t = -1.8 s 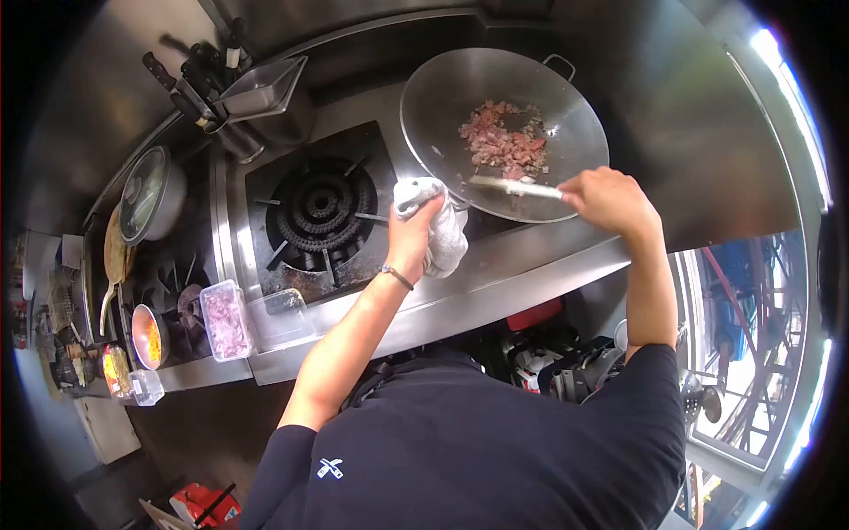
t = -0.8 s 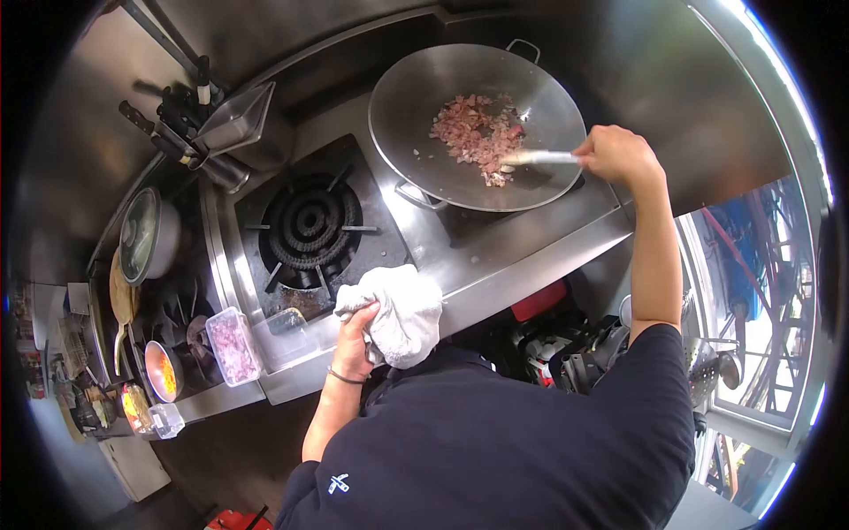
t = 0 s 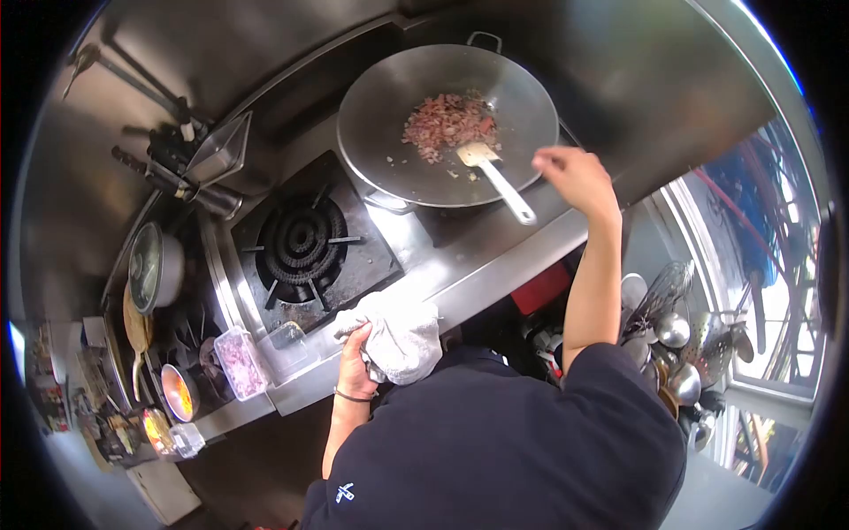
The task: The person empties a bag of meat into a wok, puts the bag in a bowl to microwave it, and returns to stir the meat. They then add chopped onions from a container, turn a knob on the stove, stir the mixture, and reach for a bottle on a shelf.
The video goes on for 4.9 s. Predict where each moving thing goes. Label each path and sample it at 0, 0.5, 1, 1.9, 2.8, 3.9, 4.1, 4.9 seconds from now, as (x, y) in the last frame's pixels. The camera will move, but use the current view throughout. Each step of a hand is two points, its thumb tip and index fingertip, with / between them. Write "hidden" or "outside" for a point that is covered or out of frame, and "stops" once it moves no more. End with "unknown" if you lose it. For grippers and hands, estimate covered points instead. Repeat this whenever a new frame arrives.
white cloth towel: (397, 335) (418, 342) (414, 366) (374, 443) (367, 449) (371, 407) (366, 422) (335, 429)
black stove knob: hidden hidden (543, 249) (557, 245) (559, 243) hidden hidden (559, 241)
left hand: (368, 323)/(378, 307) (394, 314)/(405, 305) (394, 339)/(400, 329) (350, 430)/(359, 422) (352, 437)/(359, 432) (377, 408)/(364, 402) (365, 427)/(350, 419) (341, 435)/(324, 422)
right hand: (538, 170)/(540, 165) (550, 256)/(540, 257) (546, 242)/(543, 241) (553, 235)/(562, 232) (553, 232)/(564, 230) (619, 157)/(600, 150) (563, 263)/(558, 262) (527, 261)/(539, 255)

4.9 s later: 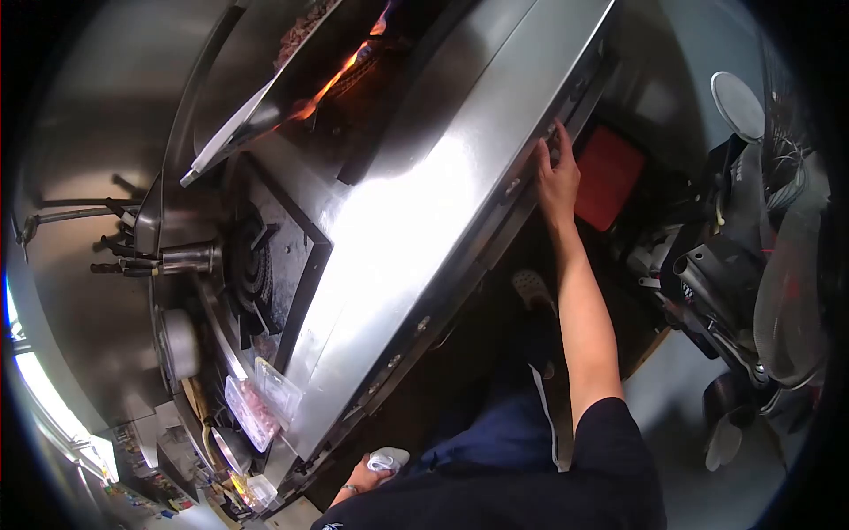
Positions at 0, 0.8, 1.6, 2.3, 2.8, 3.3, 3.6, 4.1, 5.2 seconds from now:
white cloth towel: (387, 461) (385, 463) (386, 460) (389, 460) (391, 461) (390, 459) (390, 456) (389, 455) (424, 451)
white spatula: (228, 135) (228, 135) (228, 135) (228, 135) (228, 135) (228, 135) (228, 135) (228, 135) outside
left hand: (392, 469)/(376, 454) (390, 471)/(375, 457) (393, 470)/(377, 456) (395, 471)/(379, 456) (396, 471)/(380, 457) (393, 470)/(381, 455) (395, 467)/(381, 451) (394, 466)/(380, 450) (432, 449)/(424, 448)
right hand: (538, 135)/(558, 119) (543, 142)/(562, 119) (535, 141)/(557, 118) (534, 138)/(560, 118) (535, 140)/(558, 117) (560, 115)/(585, 101) (578, 77)/(588, 69) (579, 77)/(586, 73) outside

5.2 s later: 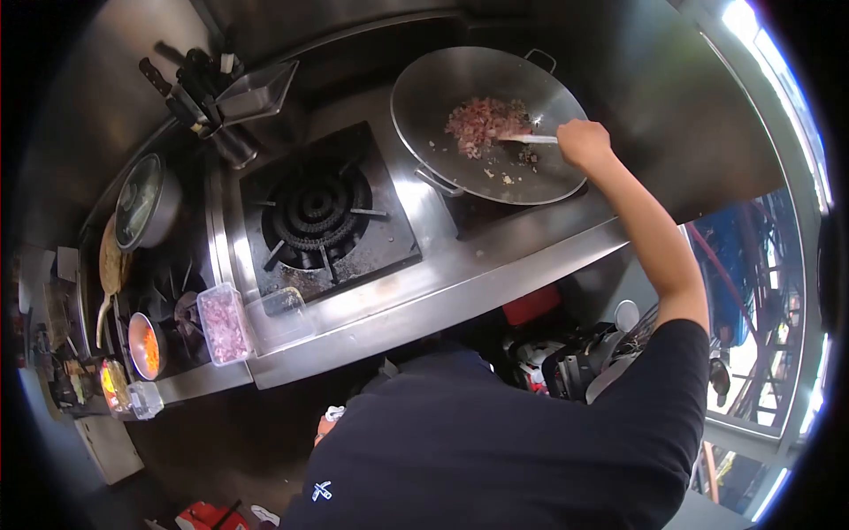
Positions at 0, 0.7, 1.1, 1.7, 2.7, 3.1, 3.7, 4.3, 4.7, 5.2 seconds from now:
white spatula: (533, 139) (550, 152) (566, 161) (531, 127) (477, 95) (454, 113) (512, 128) (489, 136) (513, 132) (538, 139)
right hand: (573, 141)/(572, 139) (599, 153)/(594, 148) (610, 153)/(604, 150) (561, 126)/(560, 123) (505, 103)/(502, 98) (501, 125)/(491, 117) (565, 145)/(551, 139) (531, 145)/(525, 139) (555, 147)/(551, 144) (572, 153)/(570, 150)

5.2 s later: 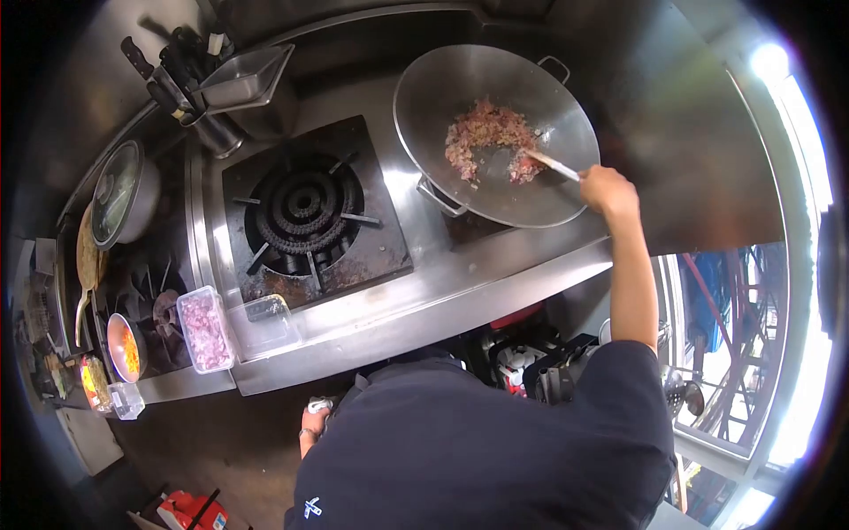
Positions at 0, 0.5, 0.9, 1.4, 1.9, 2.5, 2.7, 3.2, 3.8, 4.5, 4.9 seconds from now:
white cloth towel: (320, 405) (319, 409) (320, 410) (323, 405) (329, 408) (335, 422) (326, 432) (337, 487) (254, 481) (188, 465) (113, 478)
white spatula: (553, 164) (528, 157) (535, 118) (543, 212) (546, 171) (535, 218) (514, 245) (514, 245) hidden hidden hidden
left hand: (327, 406)/(319, 402) (326, 409)/(316, 404) (327, 409)/(317, 406) (332, 404)/(323, 401) (336, 405)/(323, 403) (337, 415)/(324, 411) (326, 427)/(310, 425) (330, 482)/(325, 480) (292, 492)/(296, 493) (213, 503)/(222, 508) (111, 473)/(110, 471)
right hand: (582, 179)/(579, 173) (562, 155)/(559, 152) (553, 126)/(550, 122) (586, 213)/(580, 205) (577, 181)/(574, 176) (580, 232)/(576, 212) (582, 202)/(580, 178) (273, 473)/(270, 467) (204, 464)/(205, 460) (151, 473)/(154, 470) (112, 483)/(106, 470)

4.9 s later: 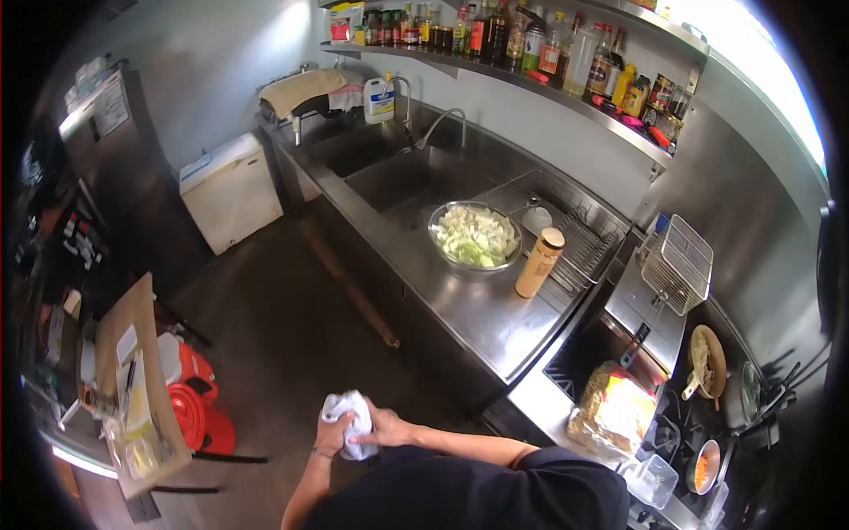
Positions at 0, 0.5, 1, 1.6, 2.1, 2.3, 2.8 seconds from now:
white cloth towel: (349, 423) (301, 234) (343, 188) (345, 179) (349, 182) stops
translucent plastic bottle: (580, 61) (580, 61) (580, 61) (604, 72) (569, 55) stops
glass sauce bottle with red cap: (598, 68) (598, 68) (598, 68) (598, 68) (598, 68) (634, 87) (649, 97)
left hand: (350, 410)/(343, 397) (307, 236)/(296, 225) (344, 198)/(350, 184) (352, 191)/(352, 176) (351, 198)/(353, 179) stops
right hand: (353, 437)/(353, 394) (334, 244)/(329, 218) (428, 89)/(436, 82) (565, 64)/(591, 53) (552, 57)/(583, 57) (581, 57)/(613, 58) (601, 69)/(626, 70)

